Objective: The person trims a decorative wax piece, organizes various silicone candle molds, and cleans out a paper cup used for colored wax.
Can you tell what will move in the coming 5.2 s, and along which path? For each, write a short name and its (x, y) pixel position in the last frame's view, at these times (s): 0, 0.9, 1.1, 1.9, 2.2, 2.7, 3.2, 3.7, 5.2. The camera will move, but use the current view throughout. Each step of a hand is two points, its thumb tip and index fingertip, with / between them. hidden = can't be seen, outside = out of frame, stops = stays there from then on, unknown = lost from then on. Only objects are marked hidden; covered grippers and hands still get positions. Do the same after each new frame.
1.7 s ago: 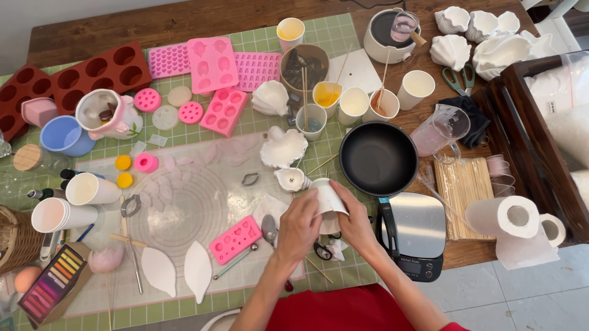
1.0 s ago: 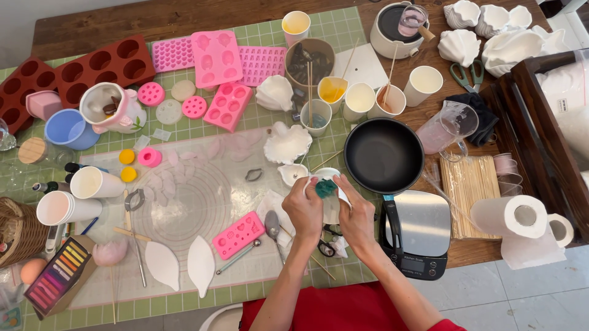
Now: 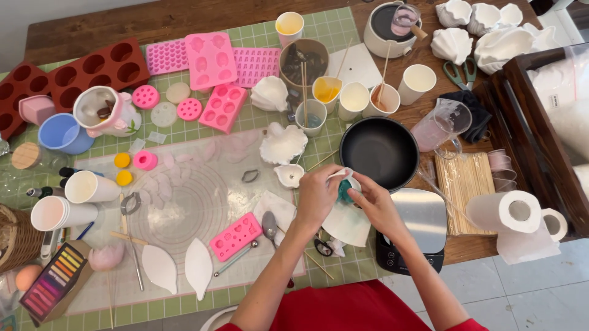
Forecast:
white paper cup: (345, 211) (369, 162) (366, 153) (367, 146) (368, 146) (371, 136) (370, 139) (373, 141) (366, 129)
teal wax piece: (345, 190) (377, 160) (379, 158) (385, 157) (387, 159) (380, 150) (380, 156) stops
left hand: (344, 173)/(345, 168) (372, 135)/(366, 136) (368, 128)/(360, 133) (366, 136)/(363, 139) (375, 146)/(372, 145) (366, 142)/(363, 135) (366, 144)/(362, 141) (370, 149)/(365, 144) (369, 138)/(369, 140)
right hand: (349, 193)/(348, 173) (388, 160)/(389, 148) (393, 159)/(393, 147) (405, 156)/(394, 147) (405, 158)/(391, 148) (379, 150)/(381, 137) (380, 155)/(375, 142) (381, 161)/(374, 143) (391, 152)/(384, 153)

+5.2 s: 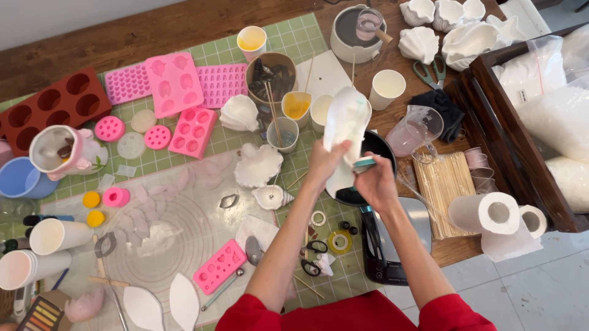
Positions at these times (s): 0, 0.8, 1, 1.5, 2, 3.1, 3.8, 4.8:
white paper cup: (346, 133) (362, 128) (363, 130) (350, 146) (352, 146) (360, 133) (351, 141) (353, 146)
teal wax piece: (364, 164) (368, 170) (366, 171) (354, 168) (356, 168) (369, 159) (360, 163) (358, 169)
left hand: (349, 142)/(350, 143) (348, 158)/(346, 148) (345, 158)/(341, 152) (343, 154)/(347, 150) (344, 151)/(346, 149) (352, 150)/(353, 143) (345, 149)/(346, 155) (343, 152)/(345, 155)
right hand: (372, 155)/(366, 156) (378, 152)/(359, 152) (375, 154)/(357, 152) (363, 162)/(352, 160) (363, 160)/(356, 159) (387, 152)/(370, 149) (377, 154)/(363, 154) (367, 161)/(357, 162)

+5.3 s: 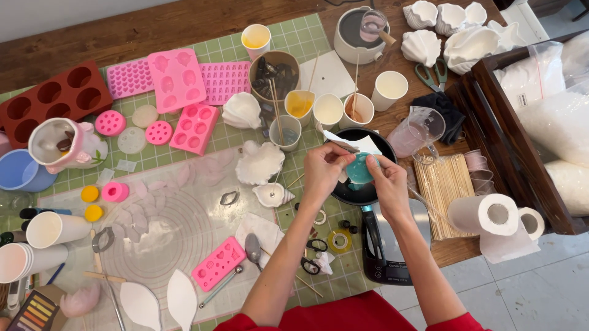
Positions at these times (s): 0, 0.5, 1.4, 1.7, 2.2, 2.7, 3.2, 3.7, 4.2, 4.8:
white paper cup: (353, 145) (345, 141) (350, 137) (356, 143) (354, 145) (350, 142) (350, 144) (350, 150) (338, 142) (339, 140)
teal wax piece: (359, 168) (355, 167) (360, 168) (363, 168) (361, 172) (361, 174) (364, 174) (364, 180) (363, 164) (360, 165)
left hand: (351, 156)/(350, 155) (341, 148)/(343, 149) (353, 150)/(350, 151) (352, 158)/(353, 152) (347, 160)/(345, 160) (344, 159)/(345, 153) (352, 161)/(353, 160) (353, 164)/(352, 158) (358, 152)/(356, 153) (355, 153)/(354, 159)
right hand: (370, 159)/(360, 158) (363, 156)/(353, 157) (361, 162)/(359, 158) (366, 160)/(362, 160) (361, 168)/(359, 161) (362, 171)/(359, 166) (366, 170)/(360, 166) (371, 169)/(361, 169) (351, 179)/(366, 145) (353, 177)/(361, 153)

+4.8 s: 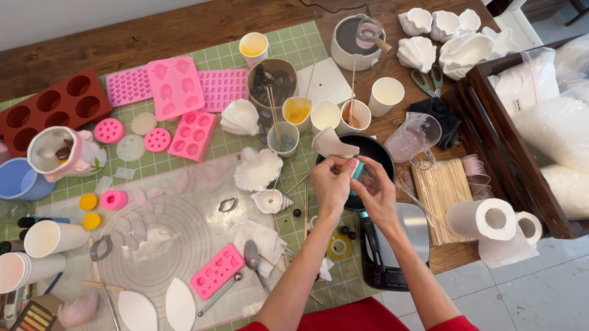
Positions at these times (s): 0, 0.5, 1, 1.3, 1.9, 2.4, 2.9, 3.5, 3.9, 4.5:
white paper cup: (336, 146) (370, 134) (382, 154) (387, 157) (383, 162) (369, 158) (389, 151) (381, 151) (376, 151) (360, 155)
teal wax piece: (357, 170) (369, 166) (365, 168) (363, 170) (367, 171) (372, 168) (379, 163) (375, 165) (373, 164) (369, 167)
left hand: (351, 159)/(351, 165) (375, 181)/(352, 160) (351, 163)/(354, 161) (349, 162)/(351, 163) (362, 165)/(360, 160) (363, 172)/(362, 166) (362, 161)/(360, 160) (356, 158)/(355, 160) (360, 164)/(355, 165) (363, 167)/(358, 164)
right hand: (350, 182)/(357, 158) (380, 160)/(373, 156) (379, 161)/(364, 159) (378, 164)/(364, 162) (383, 159)/(362, 165) (381, 160)/(367, 167) (380, 159)/(368, 158) (381, 158)/(365, 158) (378, 158)/(362, 161) (379, 157)/(358, 166)

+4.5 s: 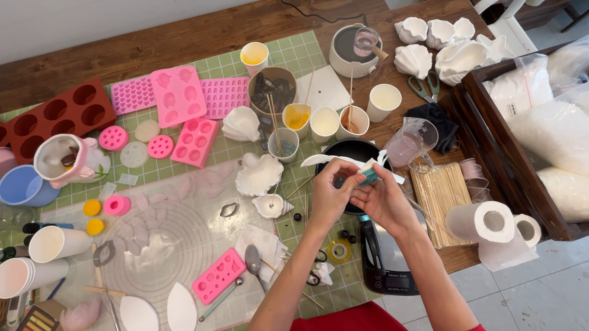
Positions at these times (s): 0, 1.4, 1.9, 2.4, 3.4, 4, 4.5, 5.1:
white paper cup: (359, 164) (339, 152) (335, 155) (339, 157) (340, 164) (342, 164) (354, 167) (351, 172)
teal wax piece: (368, 176) (361, 188) (362, 188) (364, 178) (366, 184) (366, 184) (366, 189) (366, 195)
left hand: (362, 175)/(356, 173) (290, 124)/(346, 125) (338, 181)/(343, 159) (361, 189)/(355, 174) (360, 189)/(360, 173) (360, 193)/(360, 179) (358, 202)/(360, 197) (359, 201)/(361, 193)
right hand: (377, 165)/(357, 174) (358, 205)/(357, 171) (359, 208)/(357, 171) (367, 181)/(356, 163) (374, 173)/(352, 171) (383, 174)/(355, 168) (378, 179)/(354, 174) (375, 179)/(355, 174)

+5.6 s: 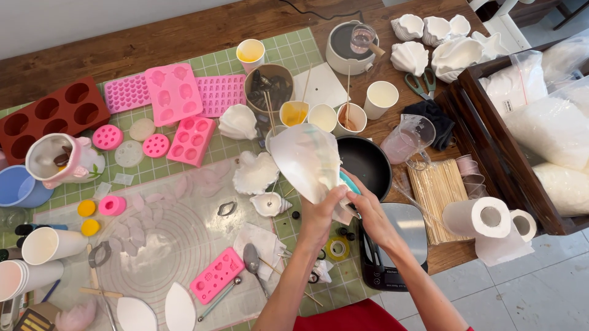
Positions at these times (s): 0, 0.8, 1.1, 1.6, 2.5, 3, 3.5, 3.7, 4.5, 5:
white paper cup: (311, 165) (316, 171) (313, 171) (321, 167) (353, 163) (281, 161) (288, 179) (320, 192) (364, 211) (338, 204)
teal wax piece: (350, 183) (355, 187) (354, 188) (356, 187) (364, 183) (370, 176) (356, 180) stops
left hand: (342, 189)/(330, 167) (346, 192)/(337, 171) (344, 193)/(335, 172) (345, 191)/(334, 167) (359, 189)/(360, 185) (306, 174)/(309, 167) (308, 190)/(318, 182) (336, 205)/(342, 190) (363, 230)/(359, 206) (337, 248)/(316, 195)
right hand: (349, 194)/(339, 171) (353, 193)/(345, 175) (351, 193)/(341, 176) (351, 193)/(345, 177) (371, 168)/(347, 178) (379, 159)/(360, 162) (354, 195)/(340, 189) (380, 188)/(342, 181) (363, 216)/(363, 198) (336, 218)/(333, 205)

